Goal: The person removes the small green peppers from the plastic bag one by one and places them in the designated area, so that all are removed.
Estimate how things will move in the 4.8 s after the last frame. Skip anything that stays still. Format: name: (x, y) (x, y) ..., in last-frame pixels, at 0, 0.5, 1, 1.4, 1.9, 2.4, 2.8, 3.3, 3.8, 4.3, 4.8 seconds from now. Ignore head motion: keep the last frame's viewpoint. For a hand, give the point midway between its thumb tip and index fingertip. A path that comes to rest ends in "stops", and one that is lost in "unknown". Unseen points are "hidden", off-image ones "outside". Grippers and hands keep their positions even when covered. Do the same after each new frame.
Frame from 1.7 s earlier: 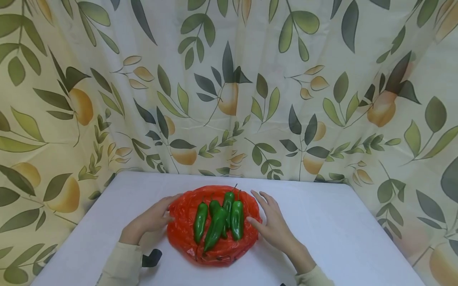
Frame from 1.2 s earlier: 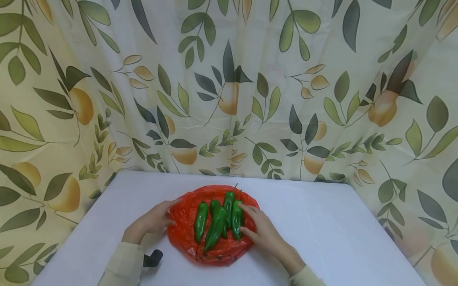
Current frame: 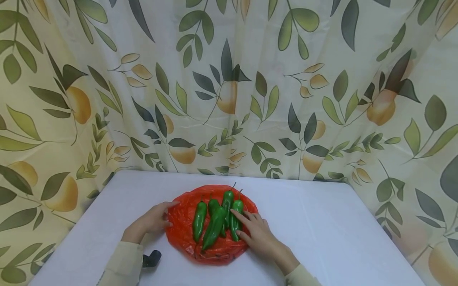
small green pepper: (236, 218) (237, 218) (241, 213) (250, 201) (265, 199) (272, 197) (273, 203) (271, 212) (271, 216) stops
right hand: (241, 220) (241, 221) (245, 214) (252, 204) (266, 199) (276, 196) (277, 202) (276, 209) (275, 212) stops

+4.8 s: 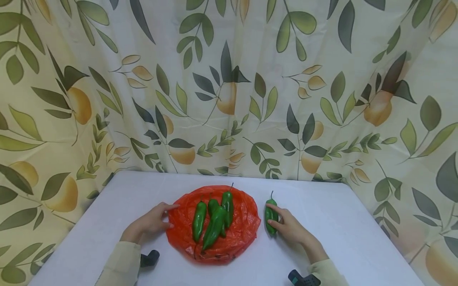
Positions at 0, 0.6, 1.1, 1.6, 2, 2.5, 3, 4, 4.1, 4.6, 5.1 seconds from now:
small green pepper: (214, 228) (214, 228) (214, 228) (214, 228) (214, 228) (214, 228) (214, 228) (217, 225) (217, 225) (226, 219) (233, 217)
right hand: (274, 213) (278, 211) (280, 209) (271, 205) (258, 210) (238, 220) (225, 229) (221, 235) (222, 234) (229, 227) (237, 225)

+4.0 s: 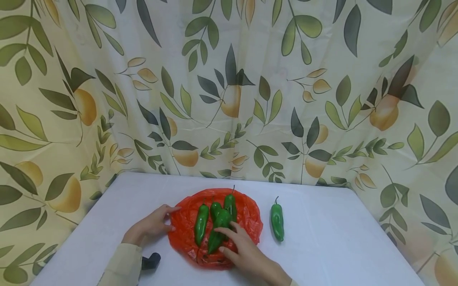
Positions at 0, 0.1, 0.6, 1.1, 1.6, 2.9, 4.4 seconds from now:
small green pepper: (219, 229) (220, 229) (229, 222) (236, 220) (243, 214) (274, 200) (293, 221)
right hand: (224, 239) (224, 237) (232, 230) (240, 229) (248, 222) (278, 200) (298, 212)

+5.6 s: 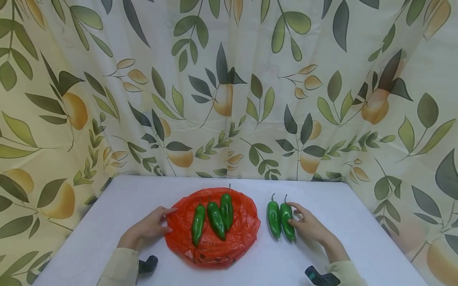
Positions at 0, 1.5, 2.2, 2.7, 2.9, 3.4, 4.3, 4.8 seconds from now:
small green pepper: (227, 211) (227, 211) (227, 211) (225, 211) (225, 210) (228, 208) (239, 203) (249, 208)
right hand: (295, 211) (271, 206) (237, 208) (230, 209) (229, 209) (233, 206) (244, 203) (254, 206)

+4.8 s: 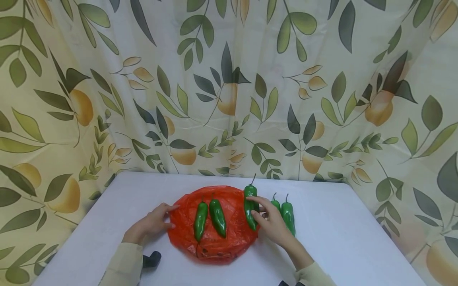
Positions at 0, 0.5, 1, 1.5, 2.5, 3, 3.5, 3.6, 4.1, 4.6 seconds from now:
small green pepper: (251, 207) (258, 206) (265, 205) (275, 204) (298, 203) (302, 209) (303, 213) (303, 216) (303, 221) (302, 222)
right hand: (257, 205) (263, 204) (271, 202) (281, 201) (304, 198) (308, 201) (309, 205) (309, 207) (308, 212) (307, 212)

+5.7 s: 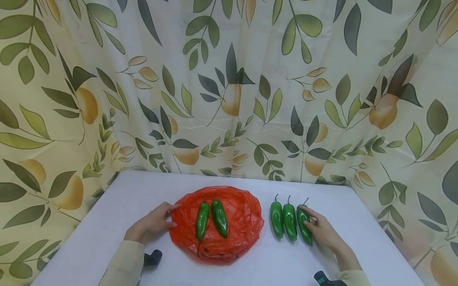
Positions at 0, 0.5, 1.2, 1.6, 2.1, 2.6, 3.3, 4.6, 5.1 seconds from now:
right hand: (310, 213) (310, 210) (301, 206) (292, 205) (277, 210) (263, 218) (251, 223) (224, 221) (223, 223)

